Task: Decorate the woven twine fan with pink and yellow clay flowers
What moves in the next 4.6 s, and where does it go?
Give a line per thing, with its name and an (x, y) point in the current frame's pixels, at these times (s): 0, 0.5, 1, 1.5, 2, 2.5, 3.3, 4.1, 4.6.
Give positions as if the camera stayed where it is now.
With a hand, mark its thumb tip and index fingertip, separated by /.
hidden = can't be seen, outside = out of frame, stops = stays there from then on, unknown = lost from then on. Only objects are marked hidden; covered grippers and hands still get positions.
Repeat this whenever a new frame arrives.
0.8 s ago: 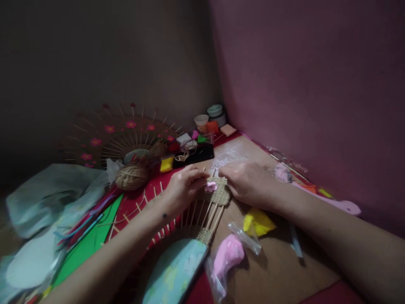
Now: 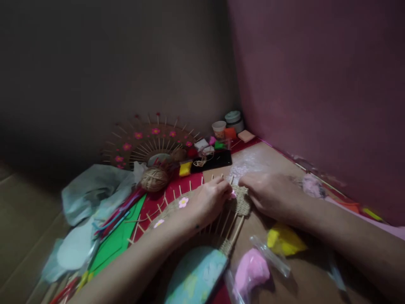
woven twine fan with blue floral center: (192, 242) (190, 240) (190, 239) (192, 239) (192, 239) (191, 239) (187, 249) (174, 259) (175, 259)
left hand: (230, 192)/(229, 196) (226, 191)/(227, 194) (225, 195)/(225, 202) (229, 199)/(229, 198) (230, 199)/(231, 198) (230, 204)/(232, 199) (184, 229)/(192, 217) (133, 259)/(143, 240) (133, 259)/(142, 241)
right hand: (251, 190)/(244, 192) (250, 189)/(241, 189) (249, 189)/(242, 190) (250, 189)/(242, 189) (250, 189)/(242, 189) (249, 189)/(241, 189) (240, 196)/(232, 195) (230, 201)/(227, 199) (235, 195)/(223, 193)

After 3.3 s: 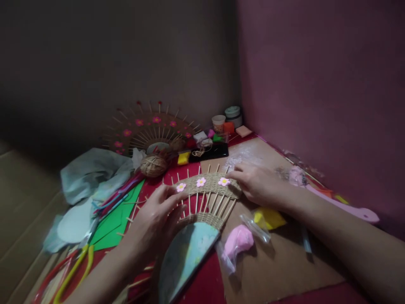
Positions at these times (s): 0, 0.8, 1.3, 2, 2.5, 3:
woven twine fan with blue floral center: (184, 222) (172, 232) (173, 232) (172, 232) (175, 230) (176, 232)
left hand: (183, 205)/(190, 197) (136, 228)/(144, 215) (136, 229)/(143, 216) (139, 227)/(147, 215) (140, 226)/(146, 223) (141, 225)/(141, 233)
right hand: (234, 182)/(227, 181) (224, 186)/(222, 186) (230, 182)/(219, 180) (243, 183)/(229, 189) (245, 177)/(229, 179) (240, 173)/(231, 171)

